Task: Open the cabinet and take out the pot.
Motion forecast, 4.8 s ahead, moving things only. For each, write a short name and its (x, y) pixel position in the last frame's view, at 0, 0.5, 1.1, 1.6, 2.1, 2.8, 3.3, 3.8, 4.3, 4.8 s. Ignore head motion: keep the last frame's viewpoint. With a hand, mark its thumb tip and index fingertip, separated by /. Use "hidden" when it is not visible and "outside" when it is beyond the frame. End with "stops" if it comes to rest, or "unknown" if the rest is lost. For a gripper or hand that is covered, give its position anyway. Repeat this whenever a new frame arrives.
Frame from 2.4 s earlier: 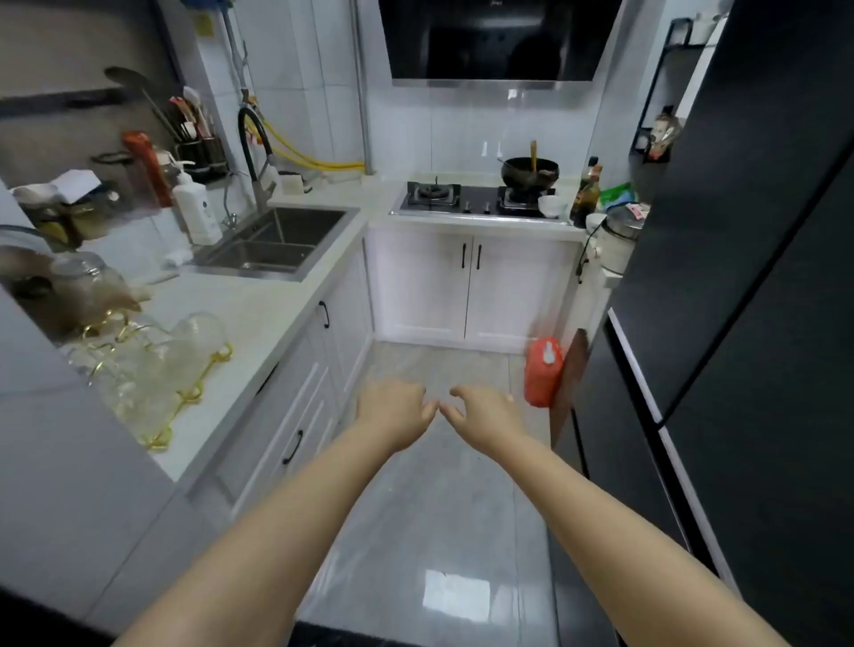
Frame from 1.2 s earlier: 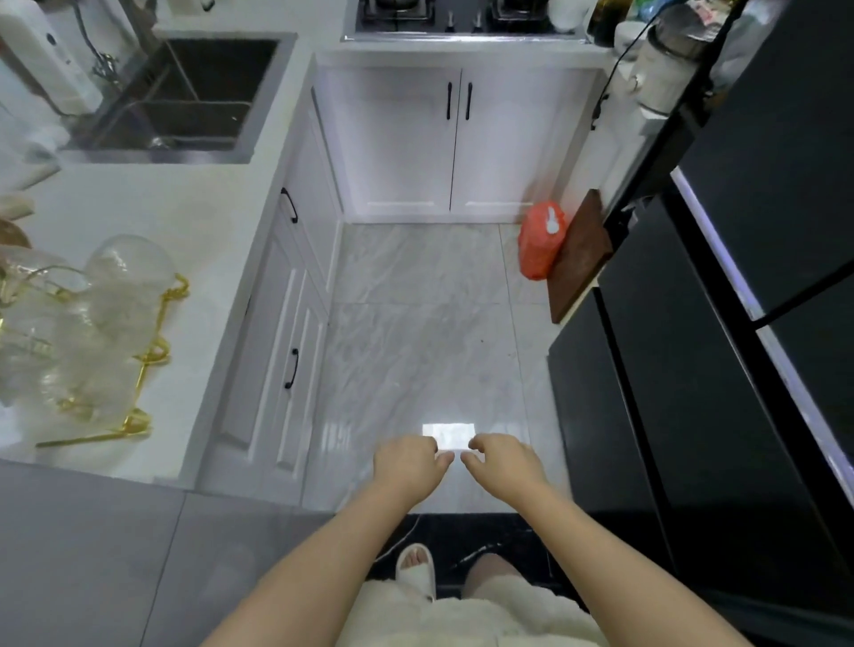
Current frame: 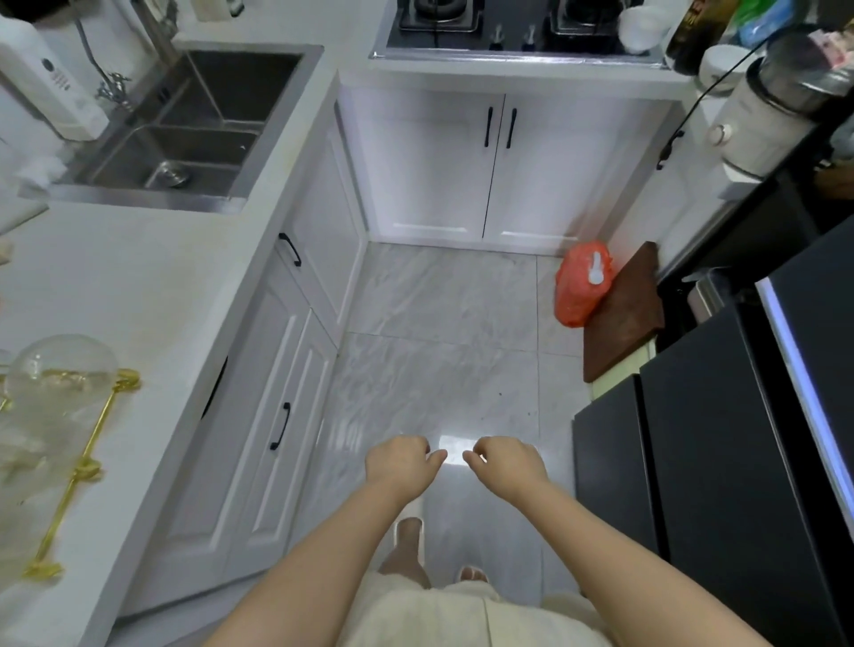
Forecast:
left hand: (440, 445)/(421, 454) (411, 359)/(397, 366) (441, 284)/(426, 297) (458, 239)/(444, 253) (441, 192)/(428, 206) (466, 146)/(456, 164) (481, 120)/(475, 136) (478, 118)/(475, 123) (480, 134)/(482, 132) (479, 140)/(483, 143)
right hand: (470, 446)/(480, 457) (439, 362)/(446, 372) (475, 288)/(477, 293) (483, 244)/(485, 251) (463, 201)/(466, 211) (486, 150)/(488, 160) (492, 132)/(494, 142) (484, 124)/(487, 126) (485, 133)/(485, 131) (481, 137)/(481, 136)

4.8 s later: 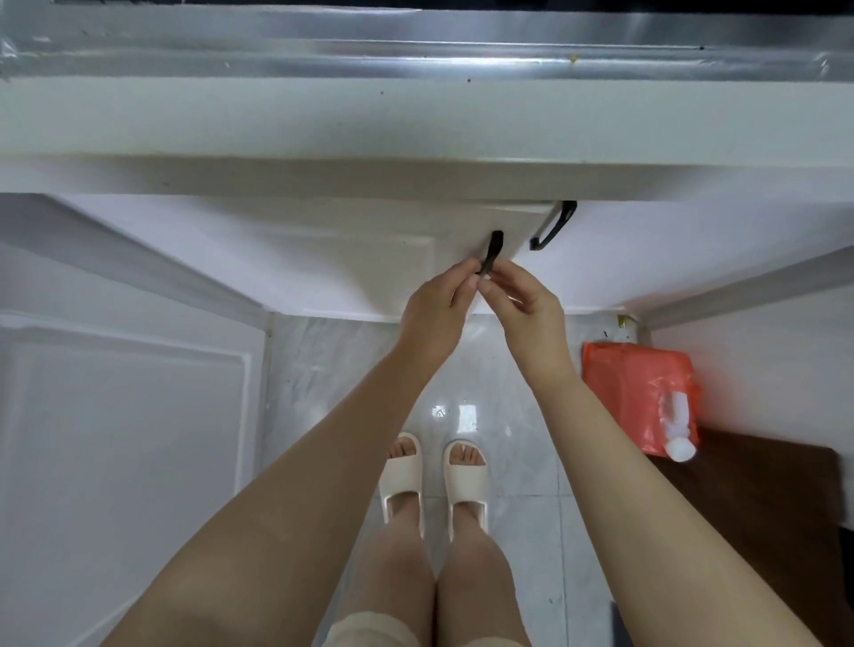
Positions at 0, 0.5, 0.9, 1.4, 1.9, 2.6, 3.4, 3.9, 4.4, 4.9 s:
white cabinet door with black handle: (340, 253) (347, 276) (287, 306) (239, 353) (191, 375) (105, 321) (104, 413) stops
left hand: (472, 277)/(482, 269) (473, 341)/(471, 328) (429, 387)/(345, 329) (308, 543)/(258, 473) outside/(76, 588) outside (182, 590)/(169, 534) (325, 401)/(314, 384) (326, 313)/(316, 308) (336, 260)/(322, 261)
right hand: (480, 282)/(477, 266) (504, 325)/(507, 284) (500, 411)/(484, 411) (322, 645)/(325, 635) outside outside (267, 535)/(272, 501) (372, 383)/(393, 359) (365, 310)/(387, 300) (381, 270)/(402, 260)

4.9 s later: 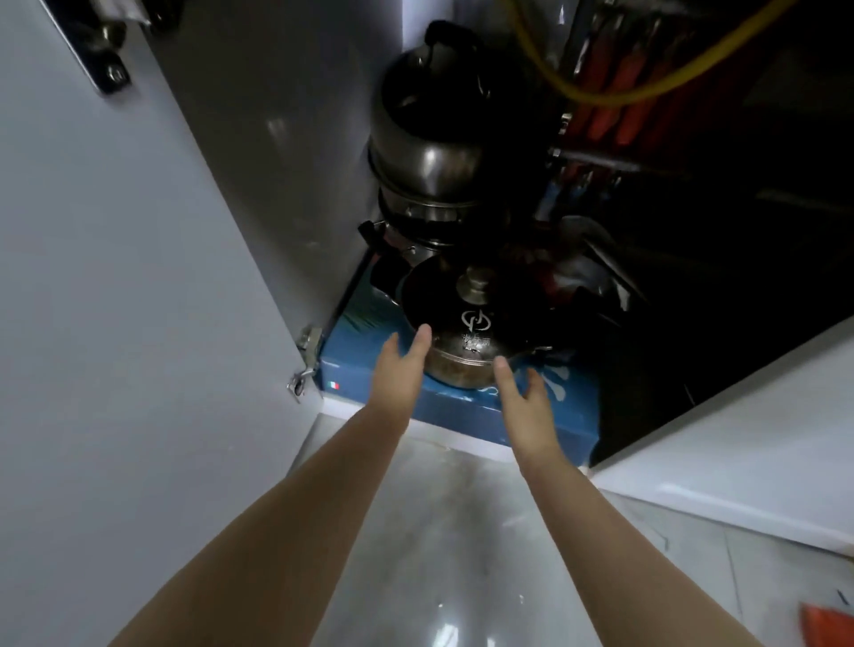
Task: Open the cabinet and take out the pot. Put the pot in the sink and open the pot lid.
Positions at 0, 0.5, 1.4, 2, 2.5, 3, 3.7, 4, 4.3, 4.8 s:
steel pot with black side handles: (470, 331) (470, 333) (509, 390) hidden hidden hidden hidden hidden hidden outside
brown glass pot lid with metal knob: (474, 302) (475, 308) (519, 326) hidden hidden hidden hidden hidden hidden hidden
left hand: (428, 323)/(397, 330) (437, 297)/(414, 296) (415, 341)/(398, 314) unknown
right hand: (498, 356)/(523, 358) (492, 339)/(535, 333) (594, 413)/(626, 357) unknown

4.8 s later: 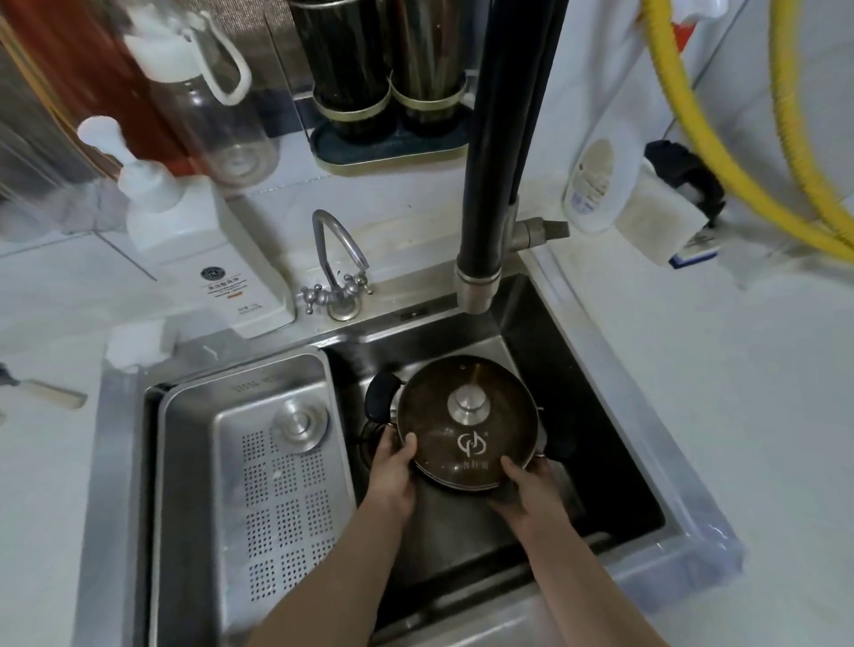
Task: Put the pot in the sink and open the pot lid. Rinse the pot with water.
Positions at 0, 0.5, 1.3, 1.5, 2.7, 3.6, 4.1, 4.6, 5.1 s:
steel pot with black side handles: (467, 430) (469, 435) (460, 437) (470, 435) (470, 435) (470, 435) (465, 434) (474, 445) (488, 435)
brown glass pot lid with metal knob: (468, 420) (469, 430) (466, 418) (468, 395) (648, 344) (673, 339) stops
left hand: (417, 438)/(411, 418) (424, 456)/(417, 436) (406, 427)/(391, 405) (406, 401)/(389, 371) (597, 357)/(587, 337) (480, 412)/(482, 394) (409, 400)/(378, 375) (394, 406)/(386, 397) (404, 358)/(382, 359)
right hand: (494, 459)/(513, 435) (494, 471)/(507, 452) (467, 422)/(459, 388) (474, 405)/(466, 373) (688, 335)/(673, 323) (527, 431)/(518, 399) (471, 402)/(474, 364) (509, 392)/(495, 384) (525, 363)/(528, 359)

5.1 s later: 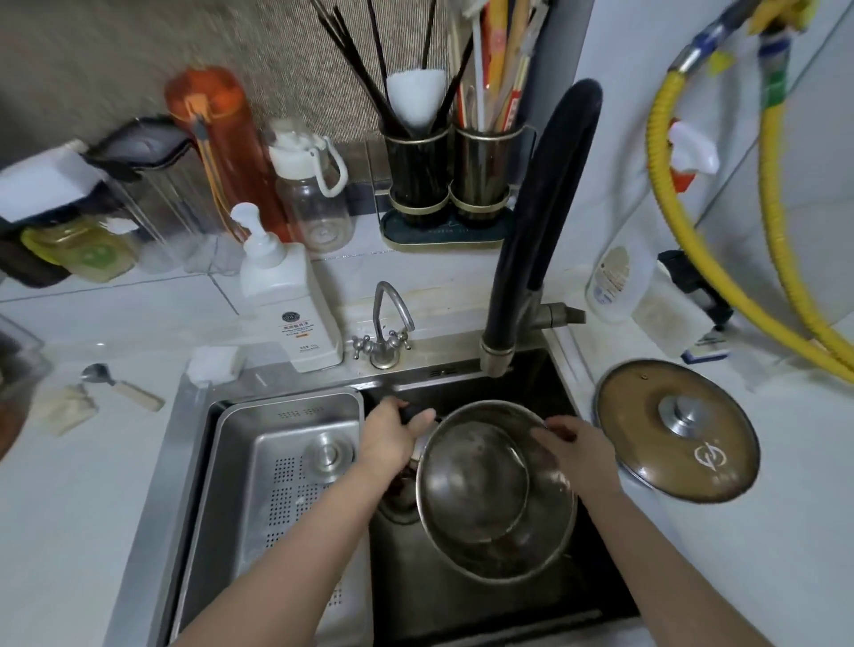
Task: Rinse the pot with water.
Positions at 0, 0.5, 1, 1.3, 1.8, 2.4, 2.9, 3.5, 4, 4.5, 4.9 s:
steel pot with black side handles: (495, 491) (493, 479) (519, 490) (520, 486) (530, 476) (486, 482) (418, 475) (382, 477) (374, 460) (439, 493) (509, 511)
left hand: (430, 407)/(411, 406) (455, 375)/(422, 394) (486, 390)/(463, 404) (497, 386)/(472, 399) (512, 372)/(484, 389) (431, 373)/(414, 407) (304, 388)/(312, 428) (250, 477)/(262, 471) (234, 461)/(248, 451) (310, 465)/(327, 453) (381, 454)/(384, 442)
right hand: (535, 429)/(538, 425) (572, 329)/(584, 330) (587, 318)/(579, 320) (593, 317)/(582, 320) (594, 314)/(583, 315) (523, 402)/(527, 381) (521, 449)/(537, 441) (477, 426)/(496, 399) (481, 414)/(483, 403) (559, 479)/(570, 455) (660, 510)/(661, 486)

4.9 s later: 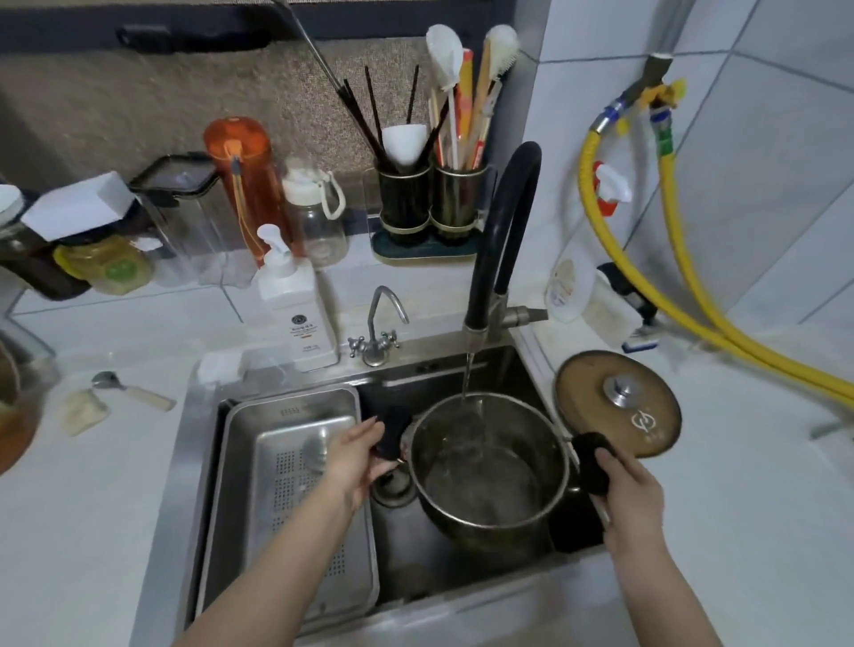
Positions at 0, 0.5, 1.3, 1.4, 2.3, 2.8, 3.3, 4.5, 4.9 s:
steel pot with black side handles: (488, 467) (476, 457) (464, 462) (457, 447) (558, 417) (498, 417) (401, 411) (390, 404) (450, 401)
left hand: (382, 427)/(382, 420) (377, 405)/(375, 396) (362, 426)/(362, 418) (357, 422)/(355, 412) (469, 369)/(464, 371) (407, 395)/(408, 384) (309, 417)/(300, 402) (310, 473)/(292, 457) (367, 449)/(355, 428)
right hand: (600, 449)/(600, 433) (584, 447)/(582, 438) (569, 440)/(573, 430) (562, 425)/(566, 413) (692, 445)/(703, 426) (608, 432)/(614, 402) (493, 408)/(492, 379) (476, 407)/(473, 403) (541, 409)/(538, 403)

